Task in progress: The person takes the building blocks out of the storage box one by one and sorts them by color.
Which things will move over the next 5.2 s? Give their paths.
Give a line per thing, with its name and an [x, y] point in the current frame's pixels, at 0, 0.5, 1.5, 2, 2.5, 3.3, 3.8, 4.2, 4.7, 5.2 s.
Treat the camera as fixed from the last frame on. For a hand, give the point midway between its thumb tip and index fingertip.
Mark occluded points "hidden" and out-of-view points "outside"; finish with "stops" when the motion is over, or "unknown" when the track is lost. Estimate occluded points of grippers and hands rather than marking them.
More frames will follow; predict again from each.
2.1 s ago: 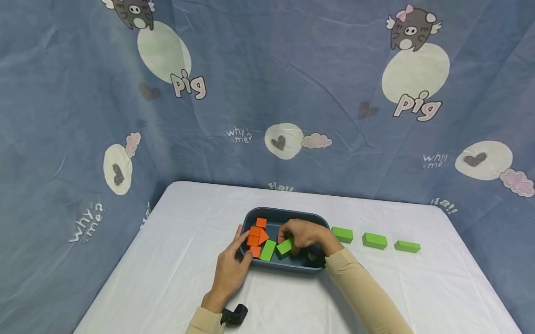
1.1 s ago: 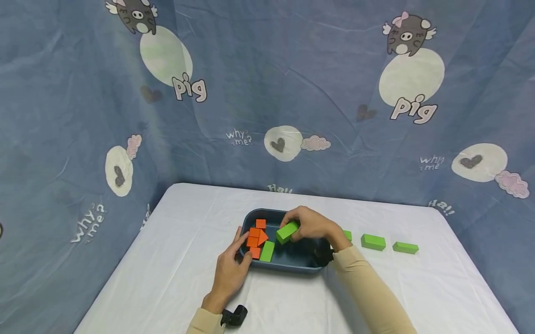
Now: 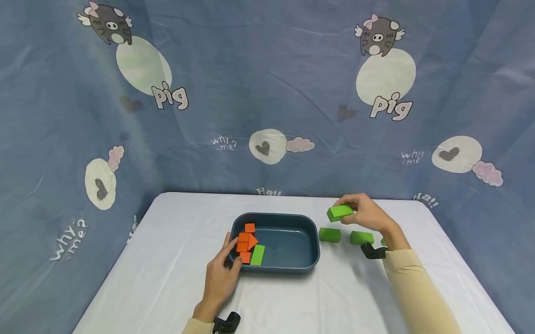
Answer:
green rectangular block: [339, 213] [379, 213] [424, 225] [419, 234] [419, 238] stops
right hand: [329, 215] [366, 215] [409, 226] [406, 237] [406, 240] [398, 218] [359, 201] [331, 192] [295, 197] [269, 215]

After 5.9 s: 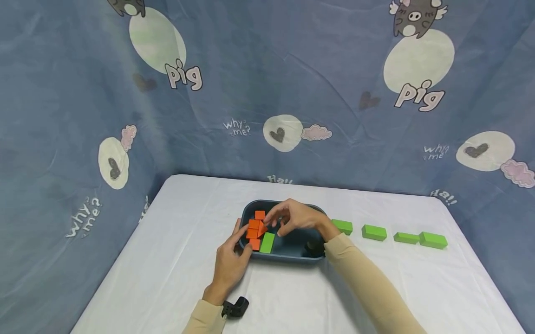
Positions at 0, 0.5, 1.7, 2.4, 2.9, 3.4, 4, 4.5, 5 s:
green rectangular block: [267, 242] [267, 242] [273, 240] [287, 219] [332, 207] [387, 208] [443, 221] [471, 224] [470, 234]
right hand: [264, 227] [263, 239] [269, 237] [284, 218] [327, 207] [380, 206] [432, 221] [455, 225] [455, 235]

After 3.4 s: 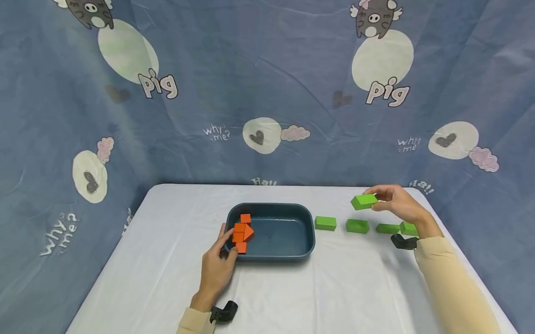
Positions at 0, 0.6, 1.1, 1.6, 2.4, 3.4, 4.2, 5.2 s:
green rectangular block: [364, 201] [416, 210] [442, 212] [443, 221] [440, 229] stops
right hand: [358, 201] [408, 211] [429, 214] [431, 223] [436, 232] [394, 186] [320, 169] [255, 184]

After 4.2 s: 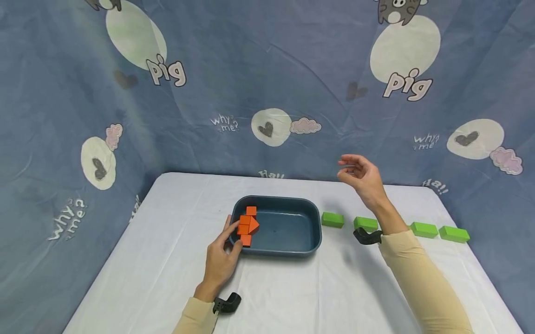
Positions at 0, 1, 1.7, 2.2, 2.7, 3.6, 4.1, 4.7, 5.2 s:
orange cube block: [252, 212] [252, 212] [252, 212] [252, 212] [257, 218] [260, 216] [269, 205] [301, 198] [329, 214]
right hand: [331, 165] [263, 178] [245, 202] [246, 212] [250, 219] [251, 220] [259, 207] [289, 199] [316, 214]

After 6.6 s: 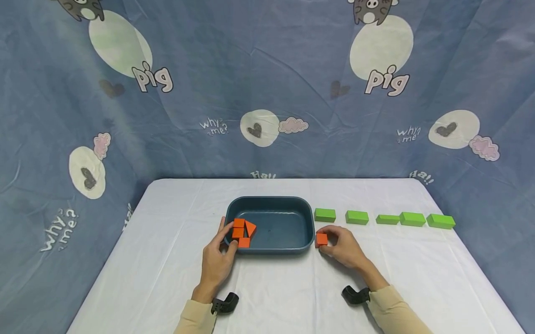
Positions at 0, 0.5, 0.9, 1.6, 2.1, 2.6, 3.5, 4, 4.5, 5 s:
right hand: [310, 240] [314, 231] [315, 217] [301, 190] [280, 184] [252, 195] [241, 221] [242, 230] [246, 231] [249, 232]

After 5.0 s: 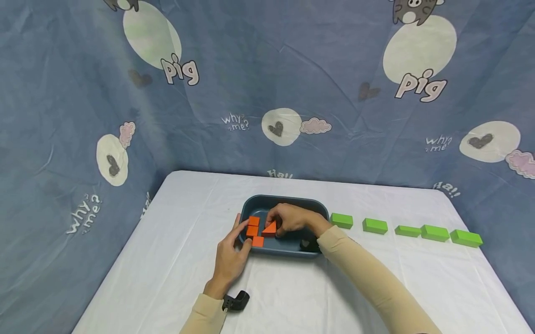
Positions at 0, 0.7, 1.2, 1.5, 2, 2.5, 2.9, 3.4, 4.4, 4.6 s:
orange triangular block: [270, 229] [267, 224] [270, 218] [279, 211] [302, 208] [333, 214] [358, 225] [366, 239] [361, 248] [361, 248]
right hand: [265, 232] [260, 228] [262, 221] [271, 214] [294, 211] [324, 217] [348, 226] [355, 240] [351, 249] [350, 248]

